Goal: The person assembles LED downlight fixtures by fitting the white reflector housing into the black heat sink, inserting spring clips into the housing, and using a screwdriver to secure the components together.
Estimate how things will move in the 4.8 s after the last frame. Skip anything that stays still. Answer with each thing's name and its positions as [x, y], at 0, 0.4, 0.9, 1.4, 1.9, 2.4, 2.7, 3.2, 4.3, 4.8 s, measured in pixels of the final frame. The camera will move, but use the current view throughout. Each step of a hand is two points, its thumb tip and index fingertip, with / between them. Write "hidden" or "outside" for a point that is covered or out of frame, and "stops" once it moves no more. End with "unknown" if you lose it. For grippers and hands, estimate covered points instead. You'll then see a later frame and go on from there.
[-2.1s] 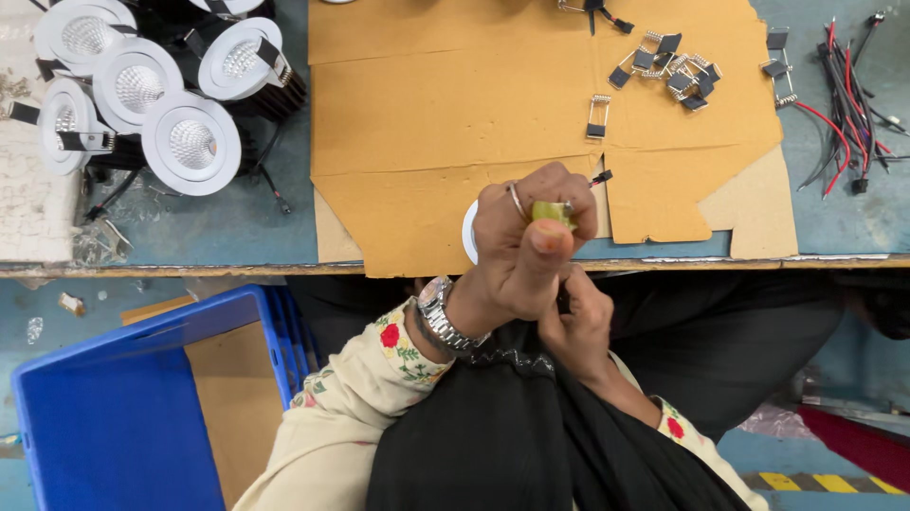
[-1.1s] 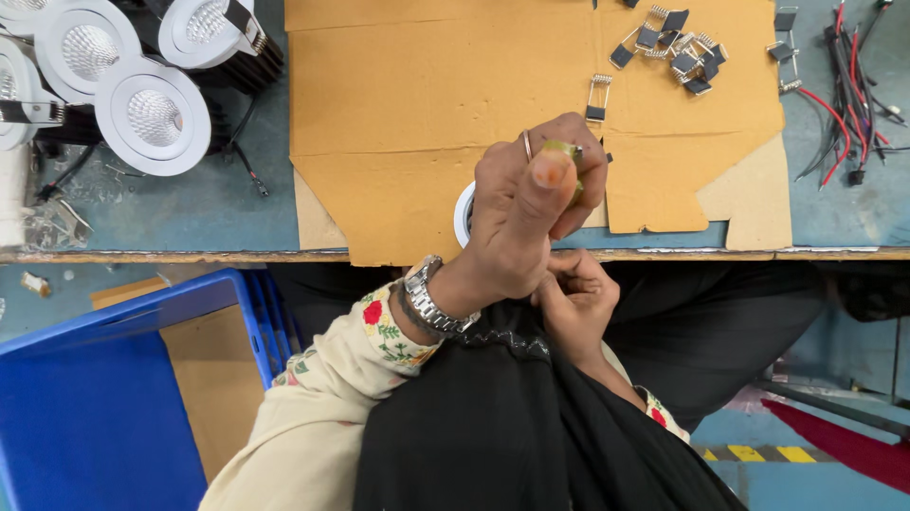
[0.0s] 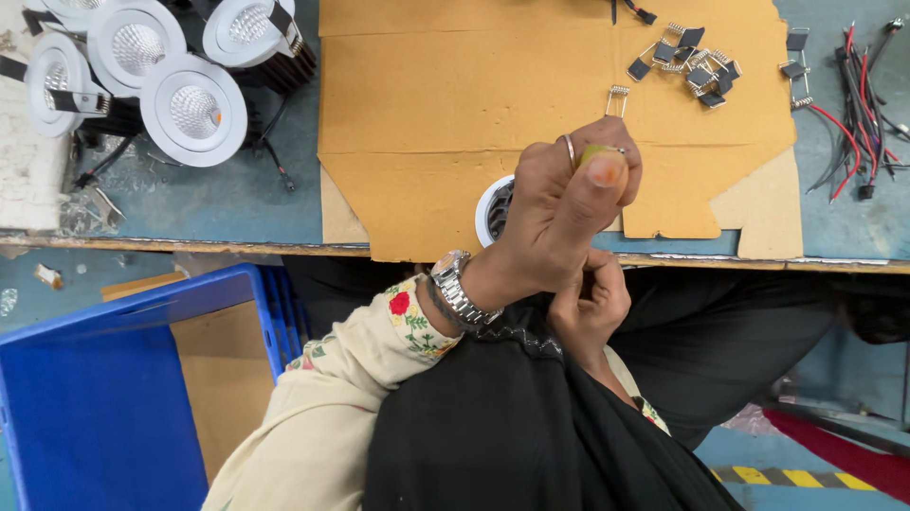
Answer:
yellow-handled screwdriver: [597, 156] [607, 157] [612, 153] [617, 145] [609, 148] [503, 72] [539, 177] [569, 183] [495, 189] [427, 84]
white downlight with black heat sink: [500, 213] [500, 210] [507, 212] [516, 206] [515, 208] [538, 228] [546, 229] [585, 211] [531, 170] [498, 185]
spring clip with black tab: hidden hidden hidden hidden hidden [550, 271] [563, 263] [604, 245] [571, 195] hidden
spring clip with black tab: [644, 62] [644, 62] [644, 62] [644, 62] [644, 62] [644, 62] [644, 62] [644, 62] [644, 62] [676, 54]
left hand: [608, 166]/[612, 200] [611, 169]/[614, 205] [608, 171]/[637, 195] [633, 164]/[629, 200] [630, 169]/[635, 193] [560, 15]/[628, 60] [591, 229]/[603, 156] [611, 222]/[603, 150] [514, 222]/[575, 207] [534, 78]/[529, 29]
right hand: [571, 259]/[572, 259] [566, 255]/[570, 254] [571, 257]/[574, 265] [570, 266]/[575, 261] [570, 272]/[568, 265] [551, 278]/[562, 263] [567, 265]/[576, 261] [600, 255]/[606, 239] [687, 242]/[684, 226] [704, 59]/[676, 38]

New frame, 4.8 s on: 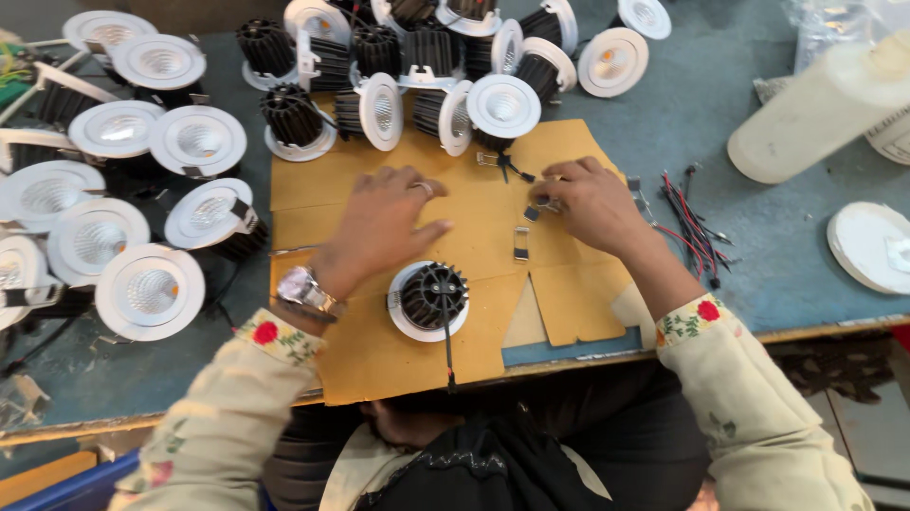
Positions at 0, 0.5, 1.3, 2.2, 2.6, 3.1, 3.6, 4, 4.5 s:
white downlight with black heat sink: [429, 299] [429, 299] [429, 299] [429, 299] [495, 319] [496, 324] [478, 322] stops
spring clip with black tab: hidden [560, 214] [561, 246] [544, 314] [538, 342] [526, 352] hidden hidden hidden
spring clip with black tab: [537, 207] [516, 206] stops
left hand: [446, 228]/[438, 197] [514, 241]/[502, 230] [514, 300]/[514, 247] [534, 364]/[518, 376] [504, 337]/[522, 309] [515, 367]/[528, 318] [521, 355]/[524, 317] [528, 362]/[533, 324] [517, 350]/[531, 327]
right hand: [562, 206]/[540, 194] [568, 224]/[550, 206] [566, 259]/[560, 254] [535, 379]/[539, 357] [542, 354]/[533, 344] [523, 371]/[517, 362] [509, 372]/[504, 366] [509, 375]/[506, 376] [520, 368]/[529, 364]

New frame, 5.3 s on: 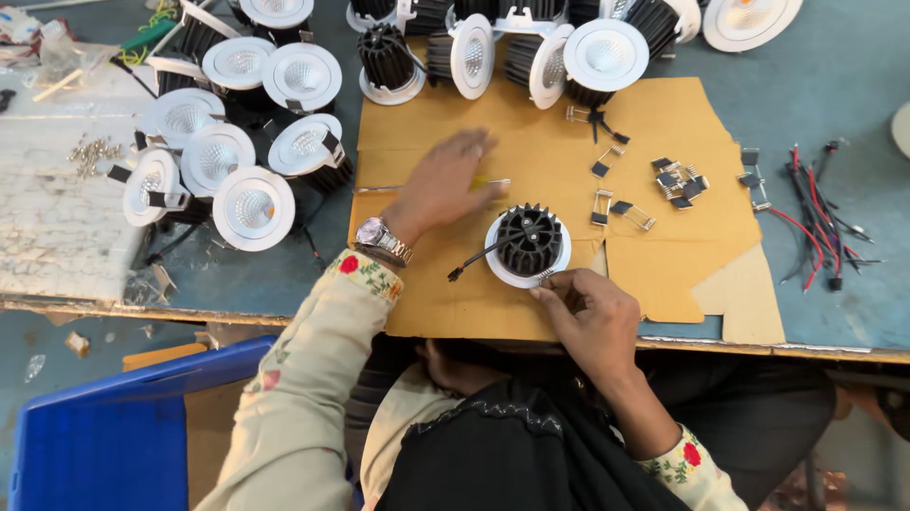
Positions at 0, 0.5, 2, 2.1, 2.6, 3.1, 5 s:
yellow-handled screwdriver: [476, 186] [492, 112] [528, 263] [542, 261] [588, 213] [590, 172] [672, 334]
white downlight with black heat sink: [528, 244] [528, 244] [519, 234] [515, 229] [505, 230] [505, 240] [575, 229]
spring clip with black tab: [545, 280] [528, 290] hidden hidden hidden hidden hidden
left hand: [508, 182]/[495, 132] [446, 97]/[494, 114] [543, 280]/[545, 247] [554, 277]/[544, 248] [594, 222]/[593, 209] [593, 187]/[595, 190] [695, 365]/[669, 308]
right hand: [536, 289]/[555, 285] [523, 292]/[540, 290] [525, 298]/[542, 290] [527, 301]/[542, 290] [545, 294]/[551, 284] [557, 286]/[555, 280] [680, 302]/[664, 322]

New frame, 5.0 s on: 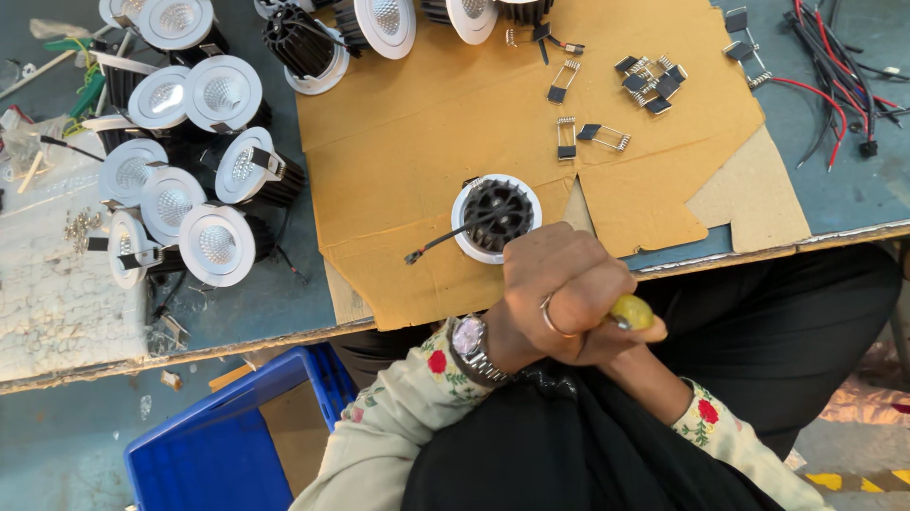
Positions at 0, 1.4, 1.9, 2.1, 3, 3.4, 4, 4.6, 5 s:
yellow-handled screwdriver: [626, 312] [503, 154] [482, 217] [463, 204] [424, 166] stops
white downlight with black heat sink: [496, 217] [506, 233] [516, 219] [520, 213] [523, 219] [515, 211] [517, 208] [512, 200] [511, 201]
spring clip with black tab: hidden hidden hidden [539, 259] [561, 255] [540, 258] [552, 260] [546, 240] [543, 239]
left hand: [668, 333]/[621, 280] [517, 177]/[510, 166] [508, 228]/[497, 204] [524, 245]/[482, 174] [544, 216]/[544, 189] [525, 212]/[535, 184] [535, 169]/[538, 165] [516, 150]/[525, 152] [507, 151]/[521, 152]
right hand: [652, 253]/[634, 284] [534, 287]/[537, 273] [540, 263]/[551, 259] [537, 263]/[548, 259] [559, 251]/[568, 245] [546, 253]/[553, 251] [551, 243]/[549, 248] [547, 243]/[543, 233] [552, 241]/[549, 238]

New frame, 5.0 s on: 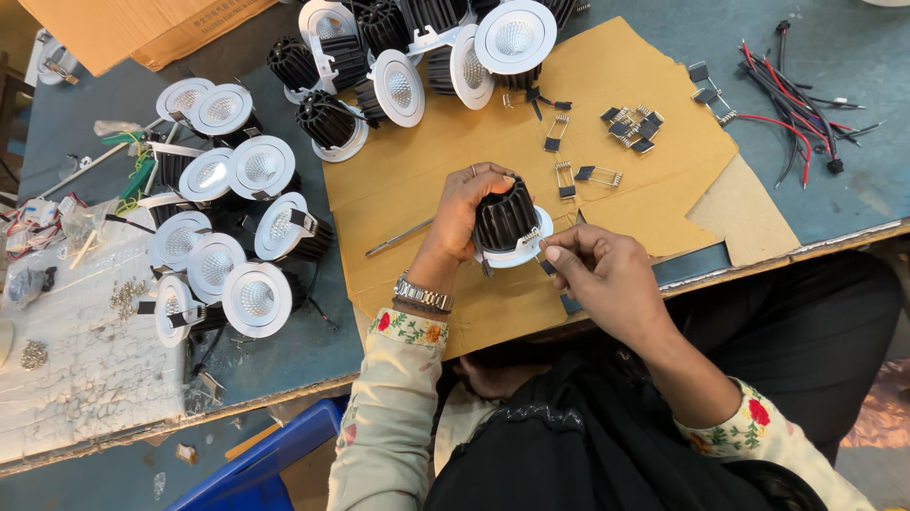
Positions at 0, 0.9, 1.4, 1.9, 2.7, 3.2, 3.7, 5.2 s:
white downlight with black heat sink: [509, 224] [475, 244] [475, 244] [455, 212] [526, 262] [547, 265] [540, 259] [552, 271]
spring clip with black tab: [540, 253] hidden hidden hidden [572, 302] [561, 309] [561, 308] [581, 296]
left hand: [502, 180]/[514, 182] [542, 307]/[532, 309] [531, 295]/[541, 320] [542, 268]/[529, 224] [535, 300]/[572, 255] [559, 307]/[575, 253] [581, 296]/[570, 258] [572, 284]/[567, 246]
right hand: [548, 253]/[546, 252] [585, 280]/[589, 277] [583, 267]/[583, 272] unknown

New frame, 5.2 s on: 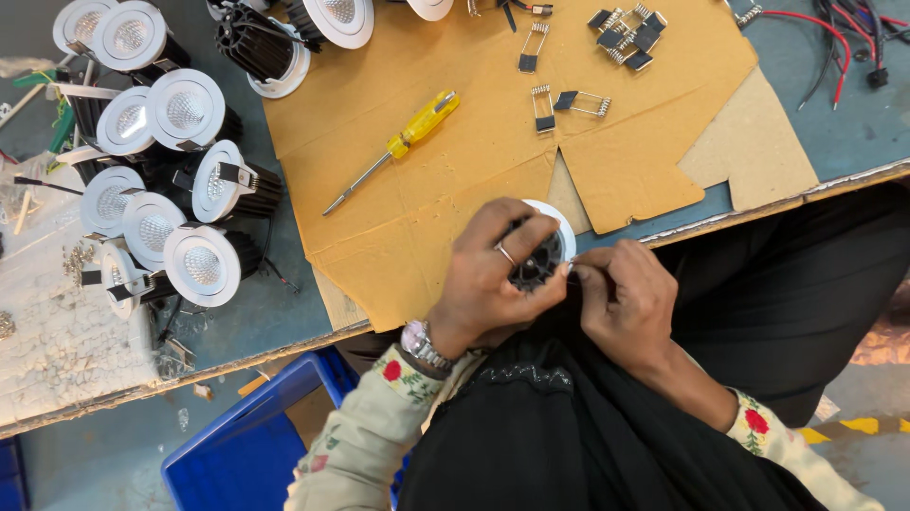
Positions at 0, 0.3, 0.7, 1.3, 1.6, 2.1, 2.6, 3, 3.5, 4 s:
white downlight with black heat sink: [535, 250] [536, 251] [537, 243] [529, 232] [530, 230] [527, 228] [513, 241] [488, 221] [503, 264] [318, 203]
spring clip with black tab: [573, 270] [573, 265] [574, 254] [568, 264] [562, 263] [556, 262] [547, 264] [522, 263] [473, 287] [310, 248]
left hand: [559, 265]/[551, 223] [564, 264]/[556, 222] [566, 246]/[552, 207] [561, 214]/[544, 181] [564, 212]/[547, 180] [560, 208]/[544, 179] [532, 225]/[521, 186] [448, 222]/[436, 185] [487, 343]/[433, 240] [349, 237]/[292, 212]
right hand: [585, 262]/[583, 263] [585, 258]/[584, 259] [584, 266]/[586, 254] [580, 266]/[571, 248] [570, 264]/[571, 253] [567, 273]/[566, 253] [564, 263]/[559, 256] [522, 315]/[543, 230] [517, 294]/[503, 174] [479, 268]/[460, 207]

